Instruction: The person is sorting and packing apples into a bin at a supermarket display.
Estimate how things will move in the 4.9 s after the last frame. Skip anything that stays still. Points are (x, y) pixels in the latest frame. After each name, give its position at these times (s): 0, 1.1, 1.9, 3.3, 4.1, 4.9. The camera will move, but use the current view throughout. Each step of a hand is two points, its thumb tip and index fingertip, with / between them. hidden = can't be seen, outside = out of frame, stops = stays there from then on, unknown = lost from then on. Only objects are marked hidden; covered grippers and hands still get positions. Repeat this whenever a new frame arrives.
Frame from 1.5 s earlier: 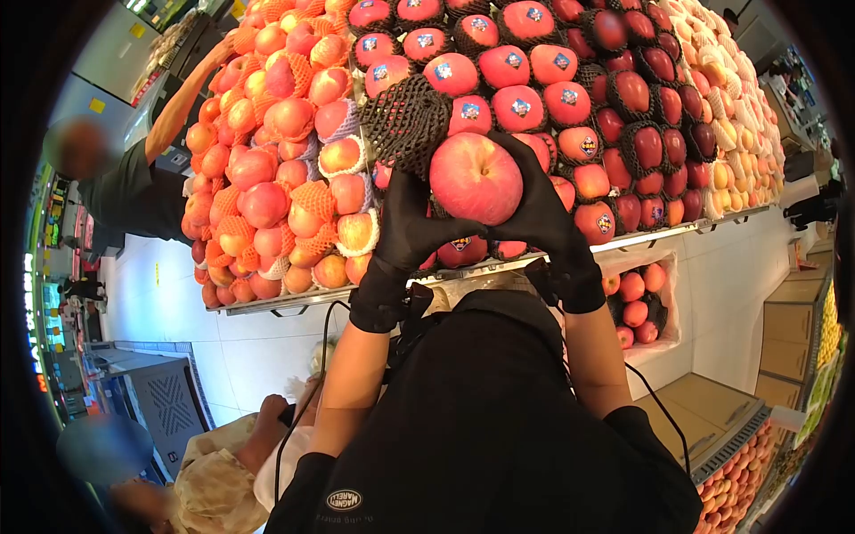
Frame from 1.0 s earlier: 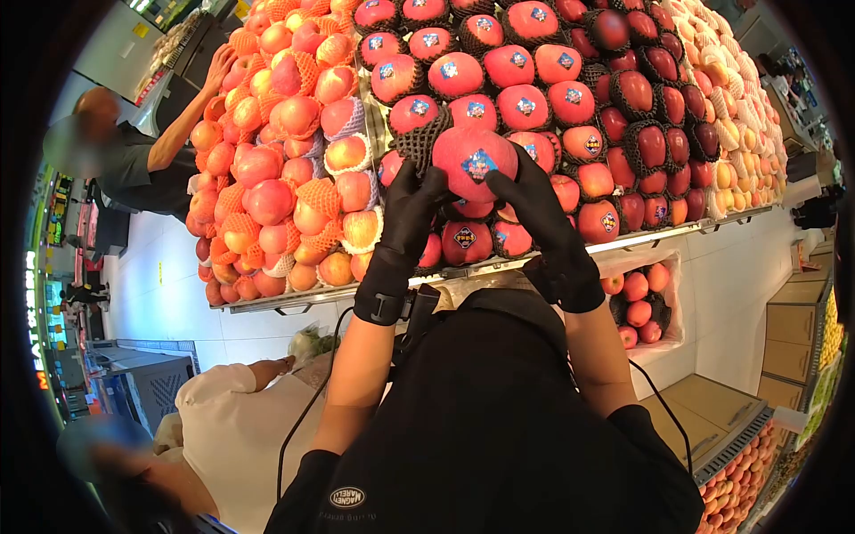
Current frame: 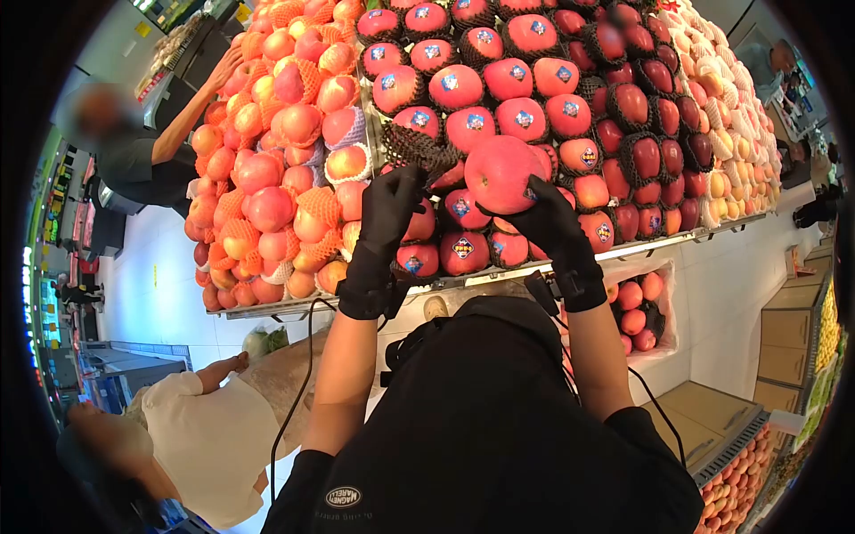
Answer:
red apple with blue sticker: (504, 174) (486, 158) (501, 152) (460, 166) (455, 177) (460, 179)
black foam net sleeve: (419, 152) (444, 127) (470, 141) (470, 207) (495, 169) (458, 148)
left hand: (414, 171)/(421, 175) (459, 163)/(461, 129) (462, 157)/(451, 115) (410, 167)/(445, 154) (413, 179)/(443, 154) (451, 181)/(437, 137)
right hand: (528, 178)/(504, 168) (485, 181)/(490, 145) (496, 173)/(511, 129) (505, 162)/(497, 165) (513, 172)/(507, 144) (509, 166)/(505, 159)

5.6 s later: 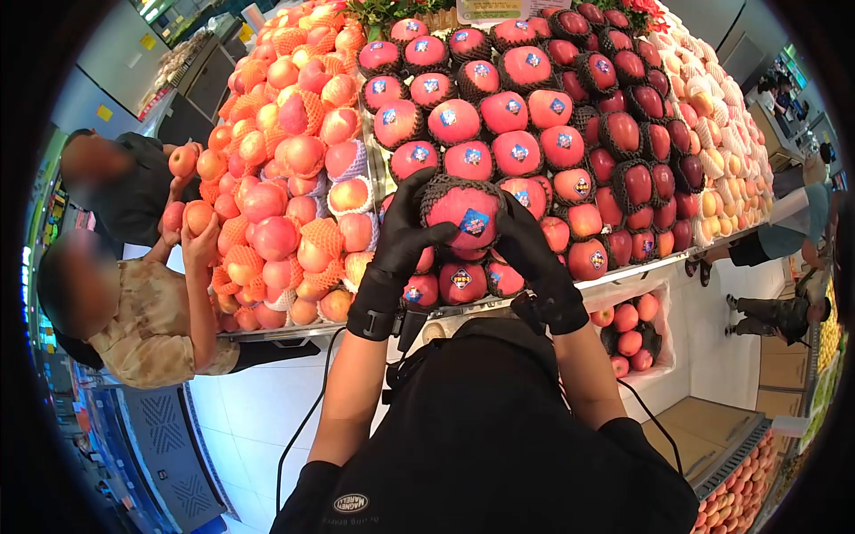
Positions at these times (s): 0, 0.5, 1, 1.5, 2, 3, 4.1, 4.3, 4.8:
red apple with blue sticker: (465, 218) (473, 218) (458, 206) (451, 213) (461, 206) (475, 224) (527, 199) (511, 197) (484, 216)
black foam net sleeve: (449, 195) (452, 198) (476, 229) (477, 224) (461, 227) (464, 243) (543, 211) (511, 197) (460, 210)
left hand: (457, 233)/(432, 169) (462, 228)/(443, 173) (437, 209)/(453, 199) (442, 229)/(452, 204) (473, 231)/(447, 187) (479, 249)/(473, 206) (441, 192)/(465, 187) (446, 193)/(459, 182) (433, 205)/(478, 188)
right hand: (493, 213)/(481, 193) (495, 211)/(480, 196) (487, 211)/(469, 204) (492, 215)/(502, 221) (480, 238)/(491, 233) (502, 261)/(503, 179) (530, 219)/(523, 178) (511, 219)/(531, 167) (484, 259)/(518, 166)

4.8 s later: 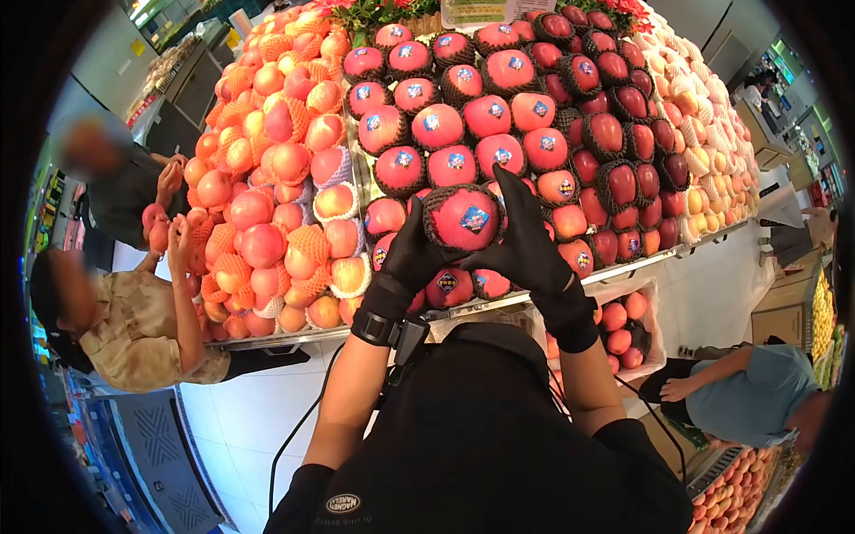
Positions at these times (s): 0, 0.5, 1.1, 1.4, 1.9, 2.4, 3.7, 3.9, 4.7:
red apple with blue sticker: (466, 219) (468, 229) (452, 226) (472, 198) (493, 101) (481, 31) (428, 26) stops
black foam net sleeve: (442, 214) (448, 227) (431, 225) (449, 198) (471, 100) (461, 33) (416, 32) stops
left hand: (416, 210)/(460, 192) (431, 207)/(468, 204) (407, 200)/(444, 204) (353, 208)/(377, 205) (339, 222)/(344, 248) (342, 224)/(352, 249) (332, 240)/(345, 251) stops
right hand: (468, 262)/(499, 169) (459, 265)/(475, 192) (445, 256)/(459, 189) (466, 225)/(477, 164) (500, 129)/(501, 68) (481, 53)/(485, 7) (437, 37)/(425, 18) (424, 38)/(428, 18) (426, 48)/(424, 23)

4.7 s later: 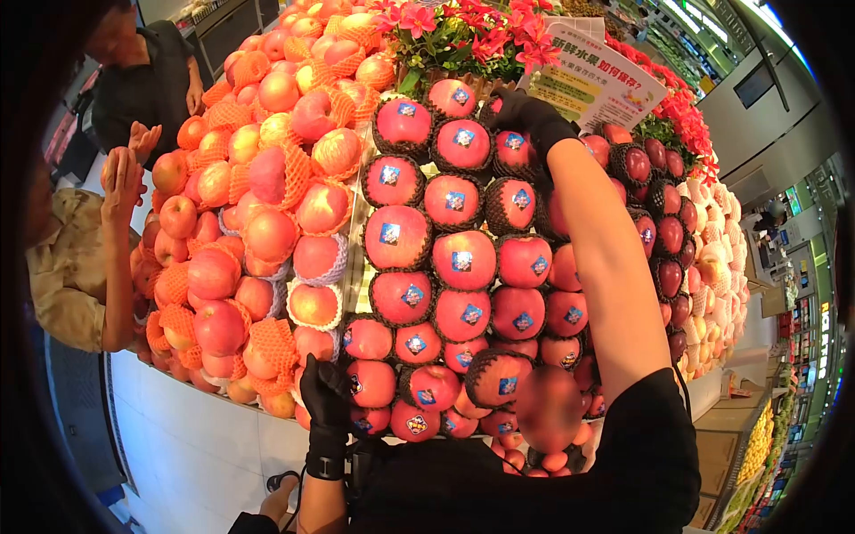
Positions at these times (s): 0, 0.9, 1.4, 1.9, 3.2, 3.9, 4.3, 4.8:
left hand: (307, 355)/(318, 381) (303, 359)/(314, 380) (304, 359)/(317, 380) (306, 355)/(318, 379) (273, 368)/(277, 394) (280, 360)/(285, 381) (298, 362)/(301, 382) (335, 376)/(336, 398)
right hand: (486, 131)/(494, 91) (489, 129)/(501, 92) (485, 129)/(490, 86) (503, 83)/(512, 87) (588, 383)/(579, 399) (549, 448)/(544, 444) (520, 476)/(516, 477) (499, 464)/(498, 465)

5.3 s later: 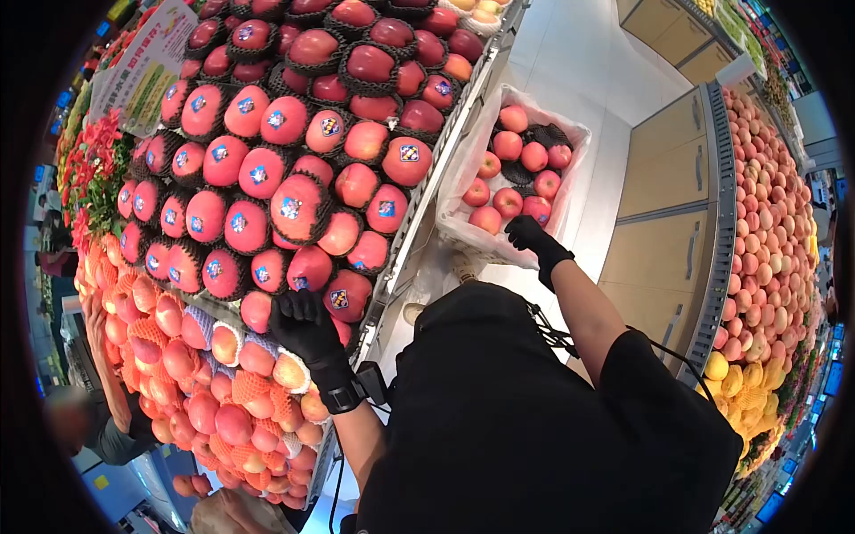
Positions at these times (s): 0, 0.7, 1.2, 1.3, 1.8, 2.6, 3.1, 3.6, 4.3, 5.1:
red apple with blue sticker: (485, 220) (485, 220) (485, 220) (480, 219) (478, 223) (490, 210) (505, 142) (456, 118) (337, 173) (266, 279)
left hand: (275, 302)/(287, 320) (307, 268)/(326, 284) (314, 287)/(333, 290) (325, 298)/(324, 290) (331, 300)/(331, 297) (312, 271)/(329, 280) (293, 272)/(310, 287) (269, 300)/(282, 297) (281, 281)/(274, 254) (258, 321)/(252, 271)
right hand: (509, 229)/(506, 231) (520, 223)/(523, 224) (485, 224)/(490, 207) (482, 225)/(488, 206) (481, 226)/(482, 211) (490, 201)/(497, 202) (517, 152)/(502, 151) (453, 147)/(454, 96) (345, 211)/(337, 127) (313, 303)/(269, 215)

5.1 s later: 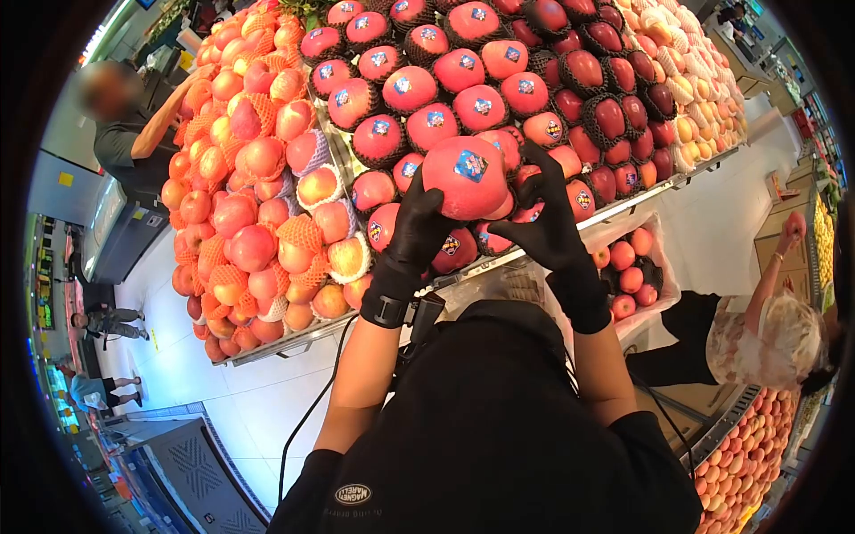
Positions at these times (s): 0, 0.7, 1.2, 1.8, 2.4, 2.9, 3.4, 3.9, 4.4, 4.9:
red apple with blue sticker: (464, 178) (488, 202) (506, 198) (524, 205) (533, 214) (532, 216) (528, 206) (489, 182) (502, 175) (530, 170)
left hand: (439, 197)/(451, 161) (443, 177)/(470, 171) (479, 180)/(469, 154) (508, 250)/(483, 165) (531, 250)/(524, 175) (535, 275)/(508, 159) (515, 244)/(520, 163) (496, 229)/(474, 174) (506, 224)/(486, 177) (492, 188)/(487, 163)
right hand: (486, 229)/(524, 146) (483, 240)/(501, 166) (495, 235)/(526, 165) (515, 246)/(547, 170) (541, 251)/(555, 170) (533, 274)/(540, 169) (530, 242)/(538, 164) (537, 254)/(552, 146) (500, 223)/(525, 137) (520, 208)/(557, 128)

